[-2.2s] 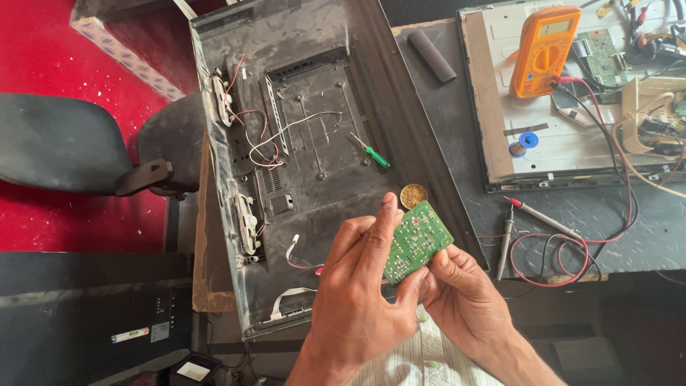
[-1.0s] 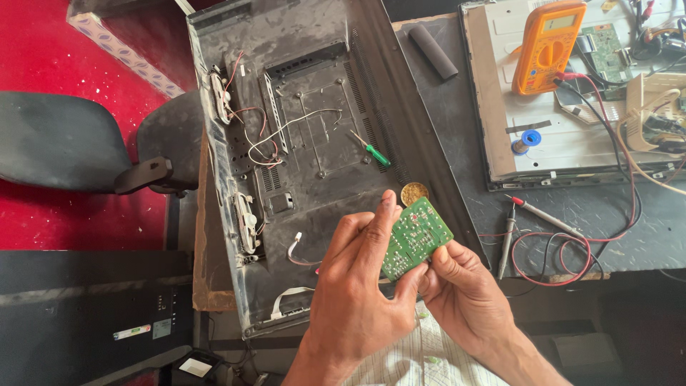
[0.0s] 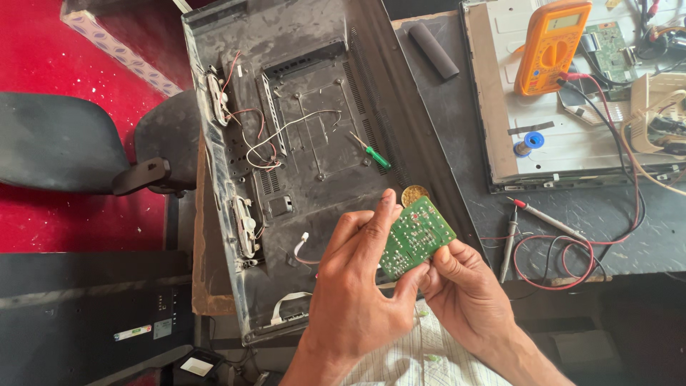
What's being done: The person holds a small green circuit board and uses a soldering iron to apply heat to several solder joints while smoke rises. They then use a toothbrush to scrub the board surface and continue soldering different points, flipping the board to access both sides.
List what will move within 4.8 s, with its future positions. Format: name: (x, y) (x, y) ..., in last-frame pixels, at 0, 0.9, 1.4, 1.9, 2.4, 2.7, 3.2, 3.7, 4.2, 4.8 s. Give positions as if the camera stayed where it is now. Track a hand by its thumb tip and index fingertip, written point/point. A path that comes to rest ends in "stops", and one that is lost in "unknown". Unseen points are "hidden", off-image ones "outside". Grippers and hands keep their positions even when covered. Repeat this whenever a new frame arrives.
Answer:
left hand: (421, 267)/(387, 185) (402, 243)/(398, 216) (399, 244)/(397, 221) (419, 263)/(418, 227) (408, 249)/(421, 224) (410, 249)/(423, 225) (404, 238)/(421, 222) (398, 236)/(416, 221) (394, 234)/(413, 218) (393, 236)/(406, 222)
right hand: (444, 250)/(429, 247) (435, 255)/(423, 244) (432, 266)/(425, 249) (440, 251)/(437, 238) (433, 244)/(436, 226) (436, 240)/(436, 228) (431, 236)/(435, 226) (424, 233)/(431, 223) (421, 235)/(424, 224) (419, 238)/(443, 234)

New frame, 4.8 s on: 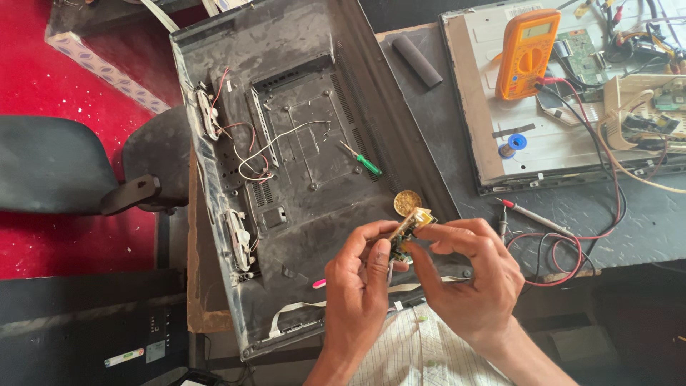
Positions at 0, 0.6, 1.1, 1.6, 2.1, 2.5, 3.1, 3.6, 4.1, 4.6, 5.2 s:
small green circuit board: (407, 233) (409, 235) (404, 237) (404, 236) (407, 233) (404, 236) (400, 227) (396, 229) (395, 229) (393, 231) (372, 238)
left hand: (387, 241)/(399, 227) (391, 243)/(403, 227) (385, 241)/(401, 230) (388, 246)/(395, 231) (389, 248)/(395, 231) (401, 266)/(387, 217) (364, 255)/(357, 225) (373, 258)/(379, 228) (372, 256)/(377, 228) (370, 257)/(372, 226) (378, 258)/(367, 212)
right hand: (412, 241)/(435, 235) (411, 238)/(449, 233) (408, 242)/(444, 231) (409, 245)/(456, 224) (422, 241)/(463, 217) (424, 259)/(432, 202) (420, 259)/(441, 202) (417, 262)/(438, 205) (414, 263)/(435, 206) (415, 266)/(435, 209) (438, 261)/(467, 194)

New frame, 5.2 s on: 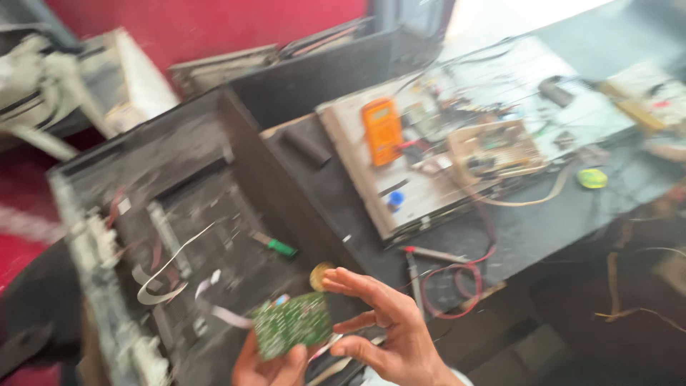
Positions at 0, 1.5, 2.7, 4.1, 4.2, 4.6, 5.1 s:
small green circuit board: (292, 324) (276, 303) (264, 307) stops
yellow soldering iron: hidden hidden (390, 283) (417, 335) (417, 336) (414, 337) (436, 336)
left hand: (300, 343)/(282, 297) (293, 324)/(258, 296) (282, 330)/(244, 301) (279, 322)/(241, 292) (280, 322)/(241, 292) (279, 325)/(243, 294) (282, 328)/(242, 300)
right hand: (345, 333)/(352, 262) (544, 224)/(545, 217) (396, 280)/(397, 272) (458, 359)/(447, 338) (456, 359)/(443, 341) (456, 366)/(447, 344) (475, 342)/(470, 326)

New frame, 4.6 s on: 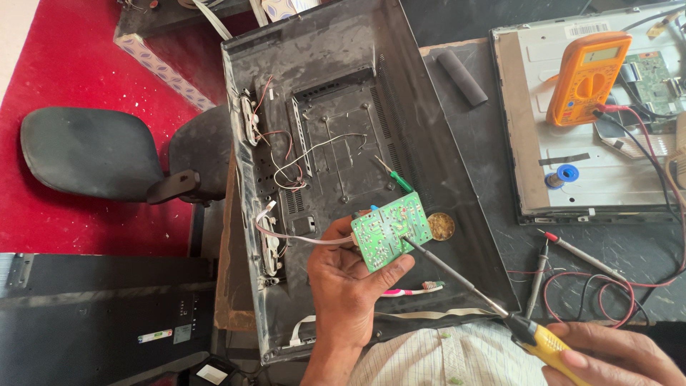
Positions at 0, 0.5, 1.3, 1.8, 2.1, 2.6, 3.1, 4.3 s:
small green circuit board: (391, 231) (391, 234) (391, 237) (389, 237) (388, 237) (392, 240) (392, 242) (397, 246)
yellow soldering iron: (524, 329) (533, 334) (533, 334) (529, 336) (531, 336) (541, 332) (542, 332) (547, 345)
left hand: (405, 260)/(374, 217) (407, 265)/(373, 222) (406, 266)/(375, 223) (404, 266)/(375, 229) (403, 267)/(373, 226) (404, 271)/(377, 226) (402, 273)/(376, 227) (407, 278)/(377, 228)
right hand: (566, 380)/(569, 356) (585, 363)/(582, 344) (590, 380)/(580, 353) (580, 376)/(578, 353) (591, 362)/(582, 339) (584, 351)/(591, 340) (588, 352)/(596, 326) (603, 376)/(594, 357)

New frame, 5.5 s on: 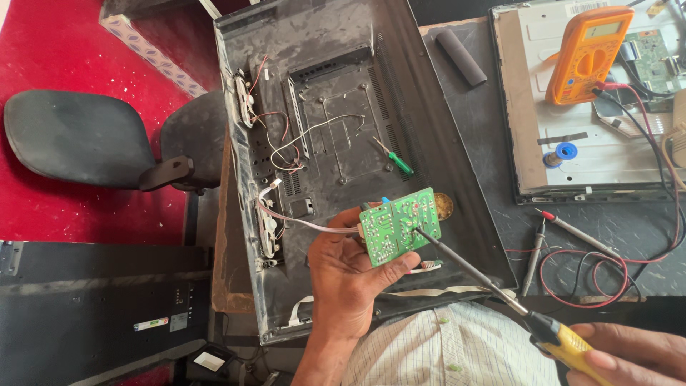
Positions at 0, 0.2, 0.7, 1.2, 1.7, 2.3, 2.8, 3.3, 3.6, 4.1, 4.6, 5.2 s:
small green circuit board: (400, 226) (401, 227) (400, 226) (399, 225) (425, 239) (447, 233) (456, 227) (451, 229) (450, 231) (439, 235) (436, 241) (415, 237)
yellow soldering iron: (541, 325) (541, 325) (573, 316) (578, 308) (521, 208) (503, 196) (499, 195) (514, 196) (526, 197) (521, 203) (517, 210) (637, 276)
left hand: (410, 259)/(383, 209) (411, 258)/(383, 209) (410, 256)/(384, 208) (410, 257)/(383, 207) (434, 272)/(408, 214) (454, 262)/(434, 223) (449, 251)/(438, 230) (450, 253)/(449, 237) (452, 259)/(449, 244) (441, 259)/(434, 242) (437, 264)/(430, 236) (418, 253)/(414, 227)
right hand: (593, 352)/(585, 335) (596, 352)/(586, 336) (624, 346)/(628, 313) (650, 348)/(635, 324) (464, 286)/(520, 242) (476, 272)/(511, 219) (494, 261)/(514, 213) (468, 281)/(519, 225) (458, 291)/(527, 229) (431, 298)/(517, 236) (427, 306)/(511, 247) (673, 349)/(682, 262)

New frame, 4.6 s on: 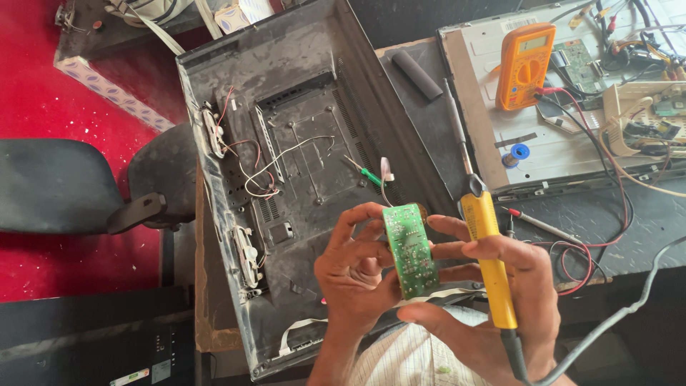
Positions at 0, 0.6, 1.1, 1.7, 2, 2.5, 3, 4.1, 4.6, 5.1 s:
small green circuit board: (411, 250) (391, 248) (394, 252) (399, 255) (400, 255) (397, 255) (406, 242) (410, 242) (413, 245) (433, 240)
yellow soldering iron: (478, 212) (592, 260) (562, 301) (552, 299) (550, 287) (546, 286) (534, 218) (467, 204) (473, 207) (497, 207)
left hand: (415, 272)/(405, 246) (396, 264)/(389, 239) (399, 265)/(390, 250) (405, 266)/(393, 263) (401, 263)/(390, 262) (399, 261)/(390, 246) (402, 257)/(398, 240) (387, 251)/(376, 237) (377, 256)/(368, 243) (386, 259)/(378, 246)
right hand: (410, 314)/(478, 248) (632, 323)/(627, 243) (649, 331)/(628, 252) (653, 330)/(619, 255) (663, 325)/(620, 251) (665, 318)/(614, 249) (570, 269)/(550, 225) (443, 256)/(473, 217) (450, 257)/(481, 219) (469, 258)/(505, 221)

